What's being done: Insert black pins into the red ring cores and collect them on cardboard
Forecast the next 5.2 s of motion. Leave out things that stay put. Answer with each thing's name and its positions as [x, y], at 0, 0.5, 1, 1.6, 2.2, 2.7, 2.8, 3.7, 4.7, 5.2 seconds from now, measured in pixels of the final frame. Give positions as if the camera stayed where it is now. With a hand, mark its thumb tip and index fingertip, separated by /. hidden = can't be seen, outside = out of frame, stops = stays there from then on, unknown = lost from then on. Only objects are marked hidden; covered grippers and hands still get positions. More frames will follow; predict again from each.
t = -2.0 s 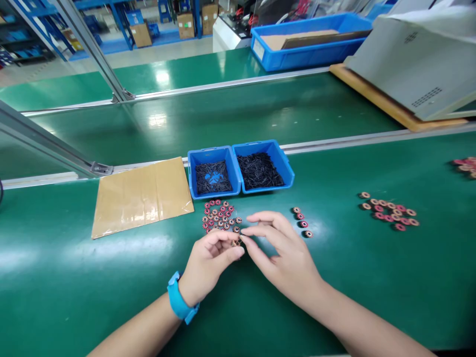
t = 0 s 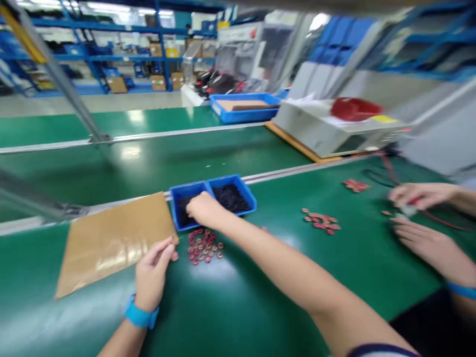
red ring core with copper winding: [175, 240] [172, 261] [183, 265] [186, 266] [191, 271] [192, 273] [192, 273] [189, 264] [159, 254] [117, 222]
small bunch of black pins: hidden [191, 213] [200, 251] [196, 255] [199, 255] [196, 258] [195, 261] [200, 257] hidden hidden
left hand: [164, 255]/[163, 250] [175, 263]/[177, 254] [188, 273]/[187, 261] [191, 276]/[189, 260] [194, 277]/[192, 267] [196, 278]/[195, 269] [196, 278]/[195, 269] [190, 272]/[188, 264] [166, 259]/[160, 248] [128, 223]/[122, 222]
right hand: [182, 219]/[185, 225] [194, 216]/[190, 217] [210, 251]/[198, 255] [207, 254]/[194, 258] [207, 254]/[197, 231] [205, 255]/[194, 232] [204, 257]/[191, 235] [207, 257]/[200, 257] [192, 218]/[188, 216] [172, 223]/[170, 217]

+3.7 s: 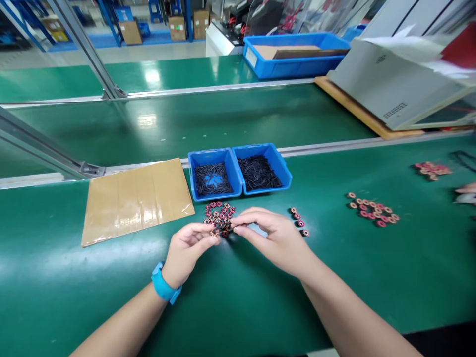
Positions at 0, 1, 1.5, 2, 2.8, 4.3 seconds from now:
red ring core with copper winding: [217, 231] [186, 215] [142, 175] [149, 172] stops
small bunch of black pins: hidden hidden hidden hidden [243, 194] [246, 222]
left hand: [216, 239]/[213, 229] [191, 220]/[185, 209] [152, 178]/[146, 177] [158, 180]/[146, 174] [197, 216]/[191, 210] [237, 250]/[227, 243]
right hand: [238, 228]/[230, 226] [221, 183]/[216, 181] [197, 185]/[196, 179] [212, 170]/[209, 171] [246, 193]/[239, 191] [248, 225]/[245, 216]

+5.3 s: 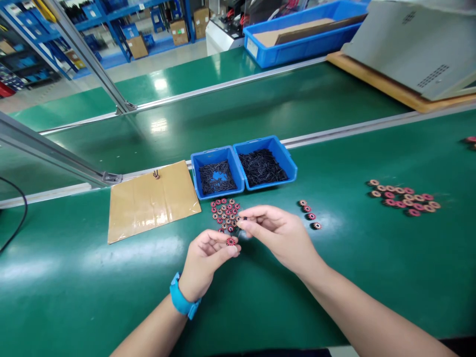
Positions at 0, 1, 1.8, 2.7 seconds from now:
small bunch of black pins: [240, 220] [238, 222] [238, 224] [235, 232]
left hand: [236, 248]/[228, 243] [236, 247]/[226, 242] [232, 246]/[221, 239] [232, 247]/[228, 233]
right hand: [239, 224]/[240, 218] [237, 227]/[238, 220] [237, 228]/[236, 218] [239, 229]/[235, 228]

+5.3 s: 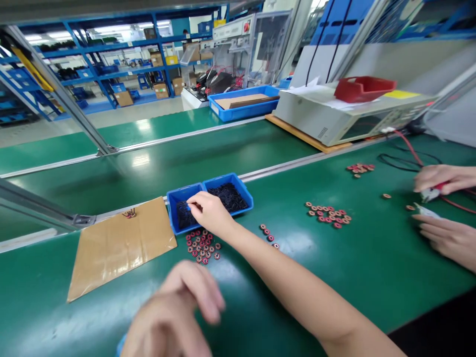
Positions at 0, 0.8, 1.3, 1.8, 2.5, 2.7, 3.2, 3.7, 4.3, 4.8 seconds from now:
red ring core with copper winding: hidden [191, 248] [191, 248] [193, 253] [204, 255] [205, 258] [205, 260] [203, 258] [206, 257] [207, 263]
small bunch of black pins: [190, 204] [214, 241] [220, 241] [213, 239] [212, 247] [210, 253] [219, 237] [214, 244] [209, 251] [212, 254]
left hand: [168, 314]/[188, 320] [179, 253]/[186, 244] [191, 256]/[190, 249] [194, 257]/[192, 248] [201, 257]/[205, 249] [202, 257]/[206, 255] [202, 257]/[206, 258] [200, 257]/[203, 256] [202, 258]/[203, 256] [203, 262]/[209, 261]
right hand: [192, 205]/[186, 207] [219, 245]/[213, 242] [225, 244]/[220, 242] [218, 244]/[210, 243] [214, 249]/[209, 244] [213, 257]/[207, 251] [217, 239]/[218, 239] [216, 244]/[214, 243] [212, 254]/[206, 240] [216, 253]/[210, 250]

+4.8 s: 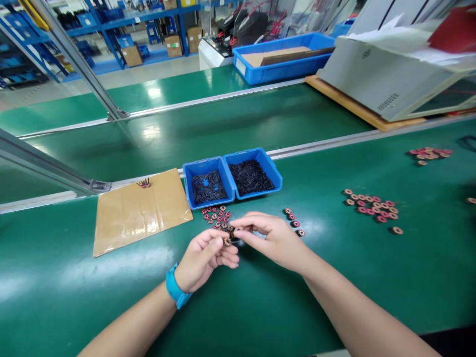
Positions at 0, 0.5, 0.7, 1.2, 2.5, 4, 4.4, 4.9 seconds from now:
red ring core with copper winding: [226, 241] [229, 244] [230, 242] [230, 246] [224, 239] [231, 245] [193, 216] [130, 200]
small bunch of black pins: [232, 232] [233, 240] [236, 242] [244, 222] [237, 230] [235, 242] hidden hidden
left hand: [223, 240]/[227, 239] [227, 243]/[232, 240] [228, 242]/[232, 239] [229, 246]/[233, 243] [220, 238]/[229, 241] [228, 245]/[234, 241] [187, 223]/[191, 212] [136, 198]/[131, 200]
right hand: [237, 232]/[229, 228] [234, 238]/[234, 242] [234, 236]/[236, 241] [246, 220]/[247, 217] [241, 231]/[240, 229] [241, 241]/[230, 221] [228, 202]/[222, 193] [206, 195]/[204, 194]

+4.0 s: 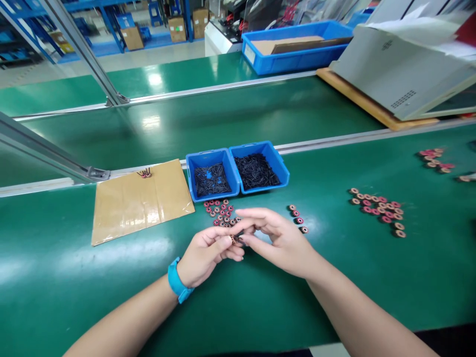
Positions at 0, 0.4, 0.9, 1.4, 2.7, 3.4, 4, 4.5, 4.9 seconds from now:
red ring core with copper winding: [234, 239] [196, 208] [128, 189] [138, 180] stops
small bunch of black pins: hidden hidden hidden [209, 177] [228, 214] [225, 214] [224, 216] [219, 220] [222, 220]
left hand: [232, 239]/[237, 234] [190, 214]/[194, 204] [135, 188]/[130, 189] [141, 186]/[128, 179] [213, 231]/[214, 219] [214, 234]/[213, 219] [215, 234]/[214, 221] [215, 231]/[215, 220] [215, 230]/[214, 223]
right hand: [245, 235]/[235, 214] [232, 194]/[226, 186] [208, 187]/[206, 186] [211, 177]/[209, 180] [234, 216]/[228, 218] [234, 218]/[224, 219] [233, 218]/[222, 221] [232, 222]/[215, 223] [231, 218]/[220, 206]

